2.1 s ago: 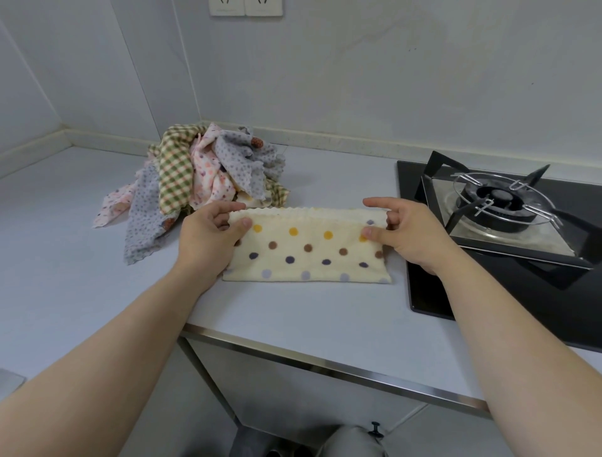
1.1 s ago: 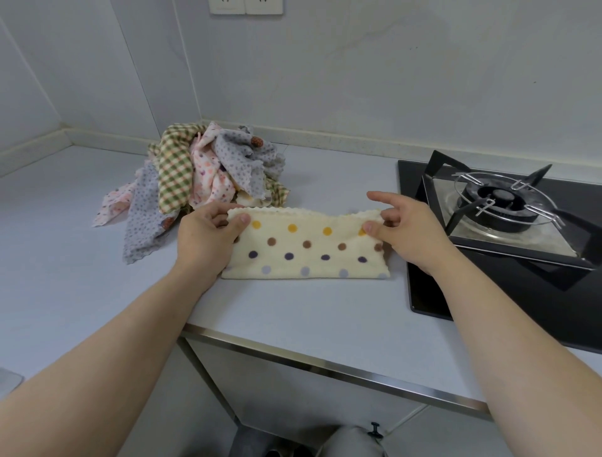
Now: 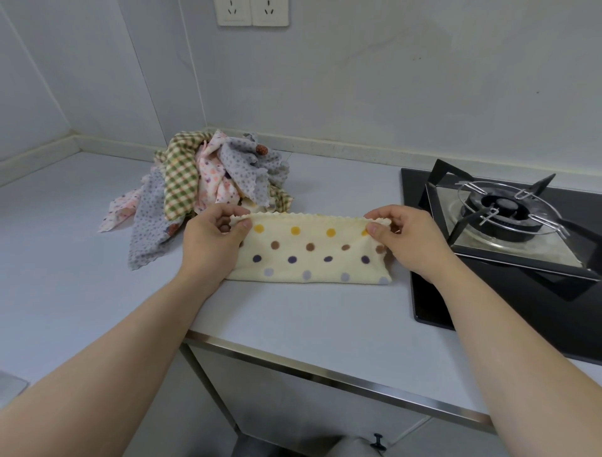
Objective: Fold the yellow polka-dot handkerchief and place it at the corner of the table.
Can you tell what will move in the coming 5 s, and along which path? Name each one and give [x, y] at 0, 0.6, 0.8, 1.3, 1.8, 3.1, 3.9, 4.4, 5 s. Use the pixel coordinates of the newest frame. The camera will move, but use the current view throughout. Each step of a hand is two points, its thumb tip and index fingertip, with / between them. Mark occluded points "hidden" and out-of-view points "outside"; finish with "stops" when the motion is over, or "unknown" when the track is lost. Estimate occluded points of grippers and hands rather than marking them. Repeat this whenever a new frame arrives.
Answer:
yellow polka-dot handkerchief: [309, 250] [306, 225] [303, 234] [316, 251] [317, 257] [309, 259] [311, 259] [320, 256] [315, 276]
left hand: [247, 219]/[246, 212] [255, 197]/[254, 196] [250, 196]/[248, 203] [274, 264]/[268, 256] [299, 260]/[278, 262] [299, 259]/[285, 229] [277, 248]/[243, 223] [318, 275]/[305, 237] [358, 319]/[335, 246]
right hand: [370, 225]/[365, 221] [378, 203]/[379, 202] [378, 204]/[380, 208] [372, 254]/[370, 256] [359, 251]/[374, 262] [328, 248]/[339, 225] [363, 229]/[370, 239] [358, 230]/[361, 228] [340, 240]/[328, 209]

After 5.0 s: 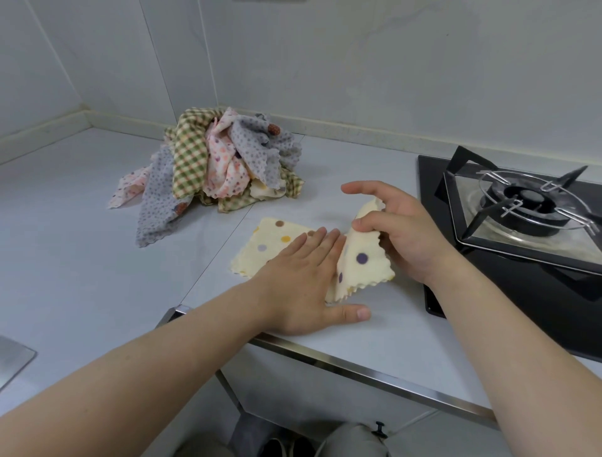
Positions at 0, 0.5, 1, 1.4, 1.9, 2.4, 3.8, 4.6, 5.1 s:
yellow polka-dot handkerchief: [325, 262] [302, 251] [288, 250] [283, 249] [284, 255] [287, 252] [305, 233] [296, 207] [316, 201]
left hand: [367, 307]/[347, 232] [310, 178]/[316, 213] [279, 233]/[298, 214] [264, 239]/[274, 201] [272, 223]/[271, 216] [284, 194]/[287, 196] [293, 197]/[311, 189] [289, 183]/[267, 163] [308, 190]/[283, 156]
right hand: [353, 225]/[341, 192] [345, 196]/[327, 188] [330, 234]/[325, 222] [326, 239]/[322, 224] [325, 238]/[323, 233] [324, 241]/[322, 240] [333, 212]/[339, 220] [318, 229]/[324, 201] [345, 225]/[336, 206]

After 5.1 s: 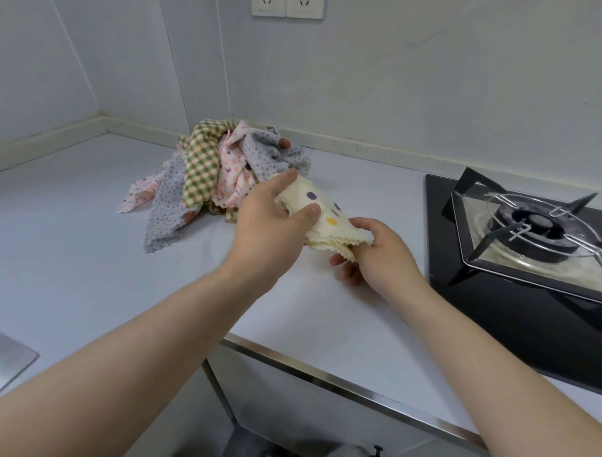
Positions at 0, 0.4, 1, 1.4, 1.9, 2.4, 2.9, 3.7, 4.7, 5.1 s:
yellow polka-dot handkerchief: [324, 217] [334, 215] [331, 231] [338, 251] [332, 266] [346, 299] [380, 225] hidden hidden hidden
left hand: [316, 205]/[293, 171] [317, 212]/[292, 176] [312, 225]/[320, 177] [324, 219]/[324, 231] [282, 212]/[288, 238] [295, 239]/[308, 264] [343, 147]/[348, 176] unknown
right hand: [351, 242]/[343, 222] [364, 235]/[345, 234] [372, 200]/[333, 223] [373, 207]/[364, 233] [376, 217]/[364, 246] [405, 244]/[381, 267] [444, 185]/[418, 201] unknown

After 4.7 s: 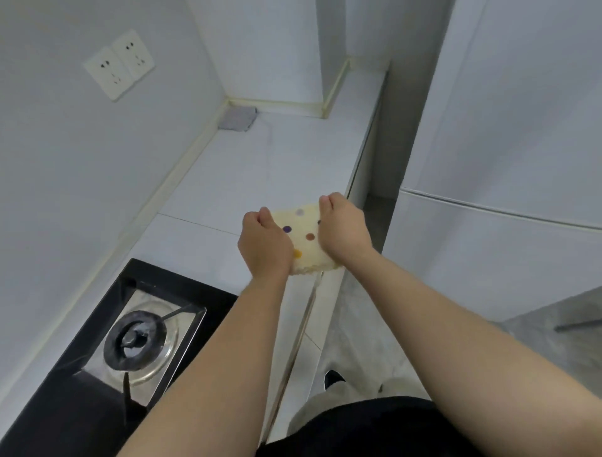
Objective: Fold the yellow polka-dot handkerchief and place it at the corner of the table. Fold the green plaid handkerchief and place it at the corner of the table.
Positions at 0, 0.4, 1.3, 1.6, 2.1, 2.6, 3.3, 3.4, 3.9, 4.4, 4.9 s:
yellow polka-dot handkerchief: [304, 238] [276, 201] [267, 117] [270, 119] [267, 117] [268, 119] [271, 119] [271, 119] [267, 122] [267, 122] hidden
left hand: [259, 210]/[271, 222] [239, 180]/[249, 191] [249, 132]/[245, 139] [260, 143]/[262, 130] [253, 117]/[251, 111] [257, 113]/[252, 107] [260, 125]/[259, 110] [261, 124]/[264, 112] [248, 133]/[254, 128] [246, 210]/[251, 207] [244, 359]/[245, 343]
right hand: [332, 207]/[326, 215] [291, 169]/[289, 183] [264, 96]/[270, 96] [277, 128]/[276, 126] [273, 122]/[271, 121] [274, 122]/[274, 118] [280, 122]/[282, 118] [281, 126]/[282, 120] [282, 128]/[282, 130] [262, 186]/[263, 197] [243, 300]/[248, 312]

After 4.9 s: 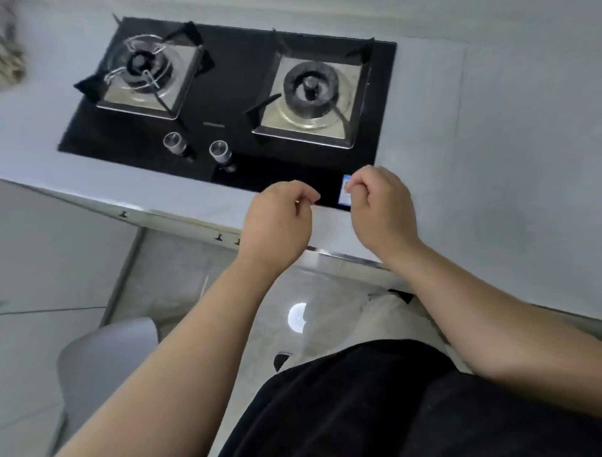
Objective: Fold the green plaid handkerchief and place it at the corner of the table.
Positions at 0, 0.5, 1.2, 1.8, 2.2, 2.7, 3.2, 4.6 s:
left hand: [301, 200]/[317, 198] outside/[29, 211] outside outside outside outside outside outside
right hand: [364, 184]/[352, 194] [92, 203]/[82, 216] outside outside outside outside outside outside

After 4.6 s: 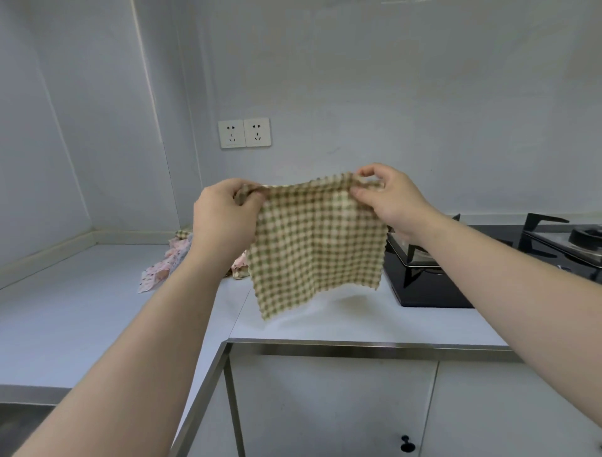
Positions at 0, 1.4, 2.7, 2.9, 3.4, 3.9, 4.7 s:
green plaid handkerchief: [315, 240] [330, 291] [329, 297] [327, 296] [319, 298] [296, 296] [304, 295]
left hand: [258, 190]/[267, 193] [286, 280]/[288, 275] [318, 273]/[310, 276] [331, 293]/[320, 273] [317, 302]/[307, 287] [291, 297]/[264, 283] [287, 292]/[258, 281]
right hand: [350, 189]/[350, 179] [377, 273]/[371, 276] [358, 269]/[357, 276] [341, 292]/[330, 275] [335, 295]/[323, 278] [314, 282]/[307, 271] [339, 271]/[341, 263]

